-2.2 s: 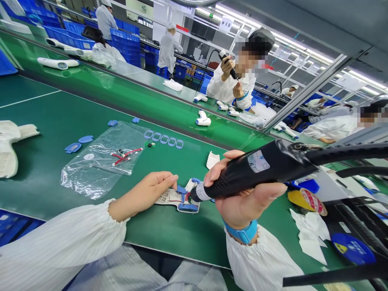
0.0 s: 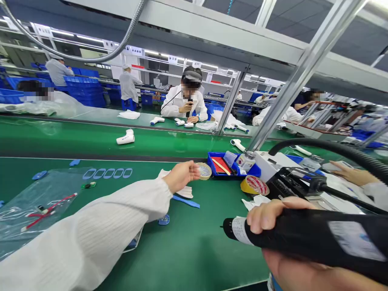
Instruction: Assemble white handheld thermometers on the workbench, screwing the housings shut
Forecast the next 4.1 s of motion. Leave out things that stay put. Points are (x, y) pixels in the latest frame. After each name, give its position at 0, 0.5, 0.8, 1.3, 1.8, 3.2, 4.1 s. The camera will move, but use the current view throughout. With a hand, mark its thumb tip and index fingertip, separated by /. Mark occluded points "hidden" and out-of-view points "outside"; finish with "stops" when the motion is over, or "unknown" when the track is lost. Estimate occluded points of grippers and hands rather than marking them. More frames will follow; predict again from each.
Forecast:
black electric screwdriver: (220, 232) (240, 238) (231, 229) stops
white thermometer housing half with wiring: (133, 240) (133, 240) (125, 234) (131, 234) stops
wooden-handled pick tool: (221, 166) (221, 166) (221, 166) (220, 164) (155, 225) (146, 238) (254, 206)
blue button strip: (122, 246) (122, 246) (122, 246) (122, 246) (122, 246) (122, 246) (238, 201)
left hand: (194, 163)/(199, 168) (184, 178)/(183, 184) (134, 244)/(144, 221) (126, 225)/(126, 227) (125, 226)/(135, 211) (123, 221)/(124, 211) (122, 243)/(129, 215)

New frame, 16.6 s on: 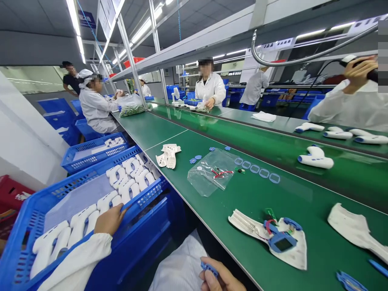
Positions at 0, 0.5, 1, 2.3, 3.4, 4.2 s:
white thermometer housing half with wiring: (274, 236) (274, 236) (287, 240) (268, 223) (267, 222) (265, 218)
blue button strip: hidden outside (332, 268) (287, 233) (283, 226) hidden
blue-framed LCD module: (282, 242) (282, 242) (279, 237) (265, 209) (266, 206) (271, 219)
left hand: (127, 205)/(126, 208) (176, 203)/(175, 191) (293, 248)/(299, 237) (279, 218)/(286, 215) (277, 215)/(283, 210) (272, 222)/(305, 227)

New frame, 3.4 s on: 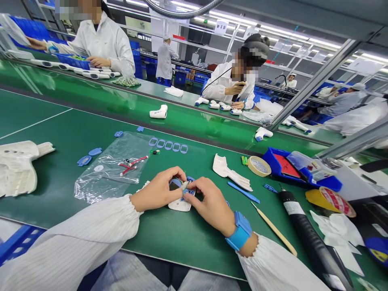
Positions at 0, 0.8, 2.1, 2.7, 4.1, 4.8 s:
blue-framed LCD module: (176, 184) (179, 195) (176, 188) (174, 172) (173, 186) (178, 184)
left hand: (182, 190)/(186, 182) (179, 199)/(198, 190) (174, 195)/(183, 182) (176, 176)/(178, 167) (179, 191)/(186, 173) (181, 189)/(183, 190)
right hand: (186, 195)/(186, 191) (188, 197)/(188, 195) (185, 197)/(186, 194) (183, 197)/(185, 193) (191, 198)/(187, 188) (188, 203)/(183, 192)

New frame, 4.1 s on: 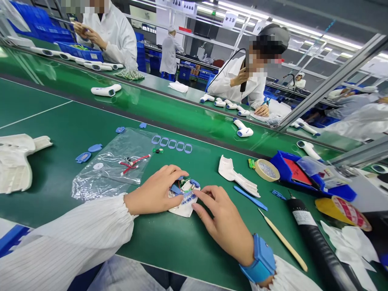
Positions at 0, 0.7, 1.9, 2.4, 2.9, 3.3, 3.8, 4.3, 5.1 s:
white thermometer housing half with wiring: (181, 202) (180, 203) (180, 204) (181, 201) (184, 193) (179, 195) (176, 201) (174, 200) (166, 206)
blue button strip: (189, 199) (192, 198) (192, 199) (195, 198) (198, 197) (198, 197) (198, 197) (198, 197) hidden
blue-framed LCD module: (176, 188) (181, 187) (180, 190) (179, 188) (176, 183) (174, 181) (176, 180) (173, 177) (171, 174)
left hand: (182, 195)/(191, 176) (184, 192)/(187, 193) (179, 198)/(186, 193) (180, 196)/(187, 192) (185, 188)/(186, 183) (181, 177)/(182, 171) (181, 185)/(186, 171) (180, 183)/(181, 167) (179, 176)/(176, 160)
right hand: (195, 203)/(191, 192) (192, 208)/(187, 196) (189, 209)/(184, 201) (185, 217)/(182, 206) (210, 194)/(205, 194) (211, 199)/(206, 195) (189, 182)/(185, 165) (184, 174)/(181, 170) (168, 193)/(173, 189)

